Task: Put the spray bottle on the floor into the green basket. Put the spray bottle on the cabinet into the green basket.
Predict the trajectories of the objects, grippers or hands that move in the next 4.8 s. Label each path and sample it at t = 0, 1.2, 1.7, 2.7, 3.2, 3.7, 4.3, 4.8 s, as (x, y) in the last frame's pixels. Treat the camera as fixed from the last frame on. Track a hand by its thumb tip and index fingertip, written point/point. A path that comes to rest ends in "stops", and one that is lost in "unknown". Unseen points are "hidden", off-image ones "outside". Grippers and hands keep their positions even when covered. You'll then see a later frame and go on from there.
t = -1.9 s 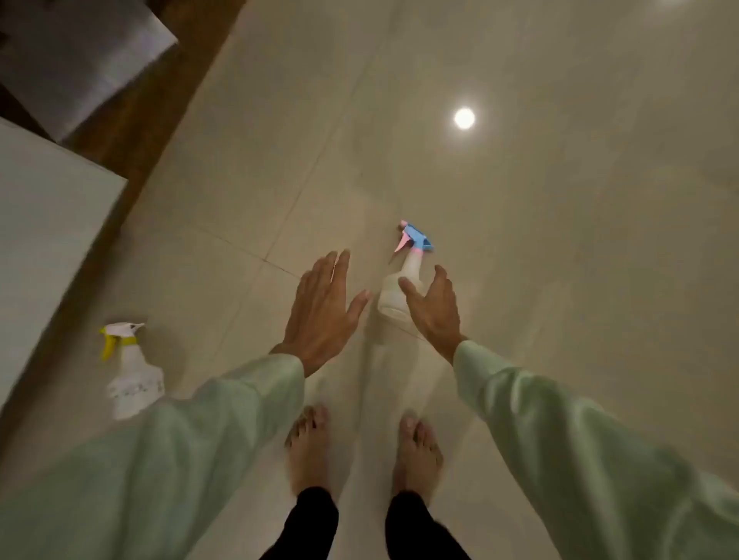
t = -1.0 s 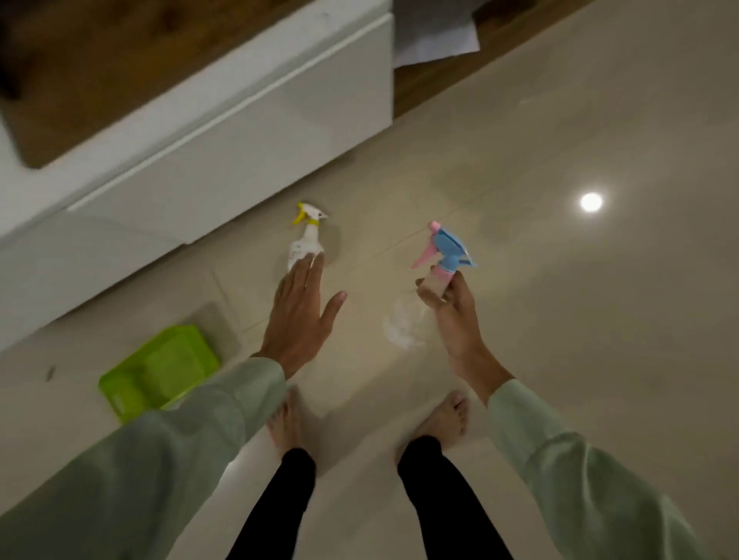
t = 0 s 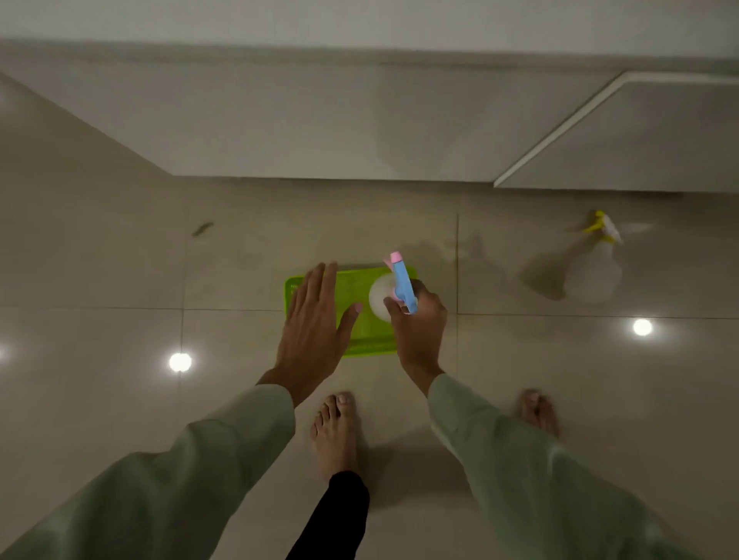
spray bottle with yellow and white trigger: (595, 263) (595, 263) (593, 267) (324, 290) (309, 301) stops
left hand: (357, 302)/(330, 265) (612, 276)/(595, 240) (585, 255)/(571, 231) (273, 306)/(259, 275) (266, 305)/(256, 281) (242, 295)/(229, 257) outside outside
right hand: (390, 301)/(393, 295) (637, 278)/(651, 270) (598, 250)/(600, 253) (316, 302)/(321, 275) (308, 311)/(311, 294) (293, 326)/(311, 271) outside outside

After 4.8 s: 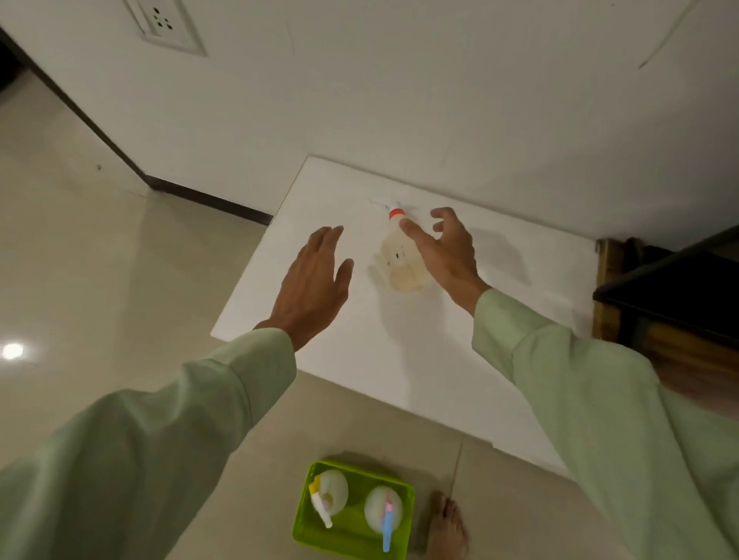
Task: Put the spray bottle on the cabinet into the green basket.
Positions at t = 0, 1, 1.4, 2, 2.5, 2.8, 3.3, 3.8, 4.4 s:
spray bottle with white trigger and red collar: (403, 248) (411, 407) outside (347, 539) stops
left hand: (349, 260)/(338, 226) (305, 395)/(306, 347) (294, 537)/(297, 490) (314, 533)/(309, 497) (328, 521)/(311, 484) (329, 504)/(321, 489) (327, 505)/(323, 495) (325, 503)/(319, 498) (329, 513)/(321, 485)
right hand: (404, 218)/(428, 213) (402, 405)/(415, 379) outside/(367, 559) (339, 543)/(350, 537) outside/(365, 537) (389, 559)/(412, 549) (385, 515)/(390, 514) (385, 511)/(393, 507) (380, 529)/(404, 517)

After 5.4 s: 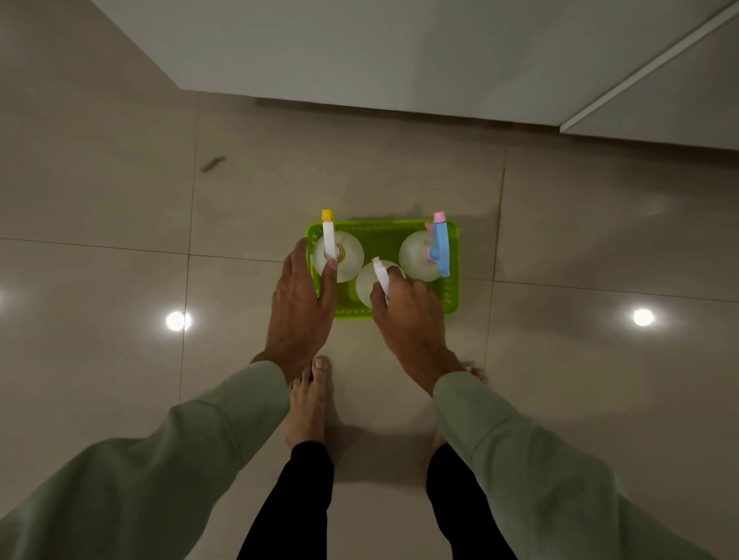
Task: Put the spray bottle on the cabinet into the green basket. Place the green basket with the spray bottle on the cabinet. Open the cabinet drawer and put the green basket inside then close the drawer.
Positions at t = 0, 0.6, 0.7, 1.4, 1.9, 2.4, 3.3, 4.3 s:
spray bottle with blue and pink trigger: (427, 253) (427, 253) (427, 253) (427, 253) (431, 250) (510, 110) outside outside
spray bottle with yellow and white trigger: (337, 254) (337, 254) (337, 254) (337, 254) (336, 254) (263, 112) outside outside
spray bottle with white trigger and red collar: (376, 283) (381, 283) (381, 284) (384, 286) (386, 286) (391, 207) outside outside
green plastic basket: (383, 267) (383, 267) (383, 267) (383, 267) (384, 268) (389, 139) outside outside
left hand: (333, 260)/(307, 235) (333, 258)/(307, 235) (332, 259)/(305, 236) (317, 281)/(289, 254) (308, 292)/(308, 266) (196, 214)/(215, 168) outside (244, 67)/(280, 106)
right hand: (379, 281)/(389, 277) (382, 279)/(390, 291) (383, 280)/(391, 292) (451, 289)/(471, 276) (458, 295)/(449, 268) (549, 228)/(531, 160) outside (470, 82)/(422, 113)

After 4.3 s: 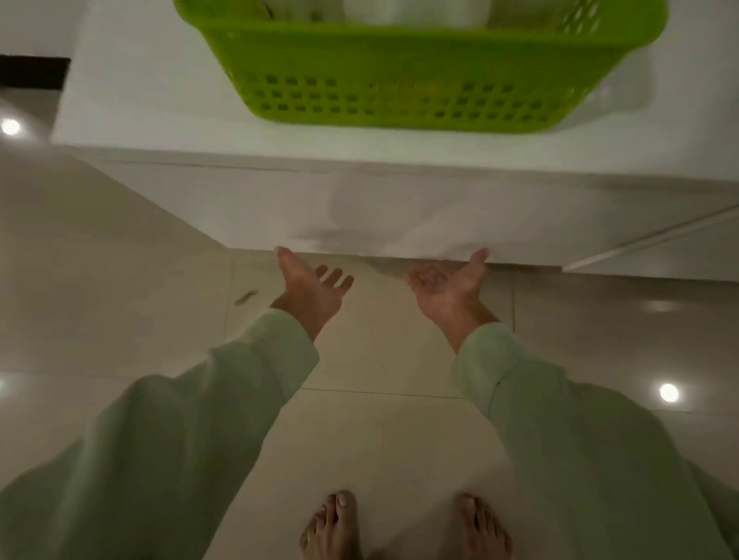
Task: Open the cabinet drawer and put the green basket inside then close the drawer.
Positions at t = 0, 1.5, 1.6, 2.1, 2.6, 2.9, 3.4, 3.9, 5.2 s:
spray bottle with blue and pink trigger: (525, 12) (525, 12) (525, 12) (525, 12) (525, 12) (525, 12) outside (525, 252) (467, 350)
spray bottle with yellow and white trigger: (303, 9) (303, 9) (303, 9) (303, 9) (303, 9) (303, 9) outside (284, 254) (343, 348)
spray bottle with white trigger and red collar: (416, 12) (416, 12) (416, 12) (416, 12) (416, 12) (416, 12) (424, 21) (406, 343) (407, 402)
green plastic basket: (410, 64) (410, 64) (410, 64) (410, 64) (410, 64) (410, 64) (416, 32) (400, 300) (406, 375)
white cabinet drawer: (395, 214) (417, 319) (418, 338) (416, 378) stops
left hand: (288, 244)/(313, 262) (319, 436)/(330, 399) (312, 465)/(326, 430) (312, 559)/(320, 503) outside outside (169, 22)/outside (189, 357)/(199, 277) (319, 396)/(292, 355)
right hand: (481, 247)/(437, 261) (479, 445)/(463, 408) (487, 476)/(466, 441) outside/(461, 515) (698, 30)/outside outside (667, 80)/(651, 32) (614, 360)/(614, 345) (499, 409)/(513, 383)

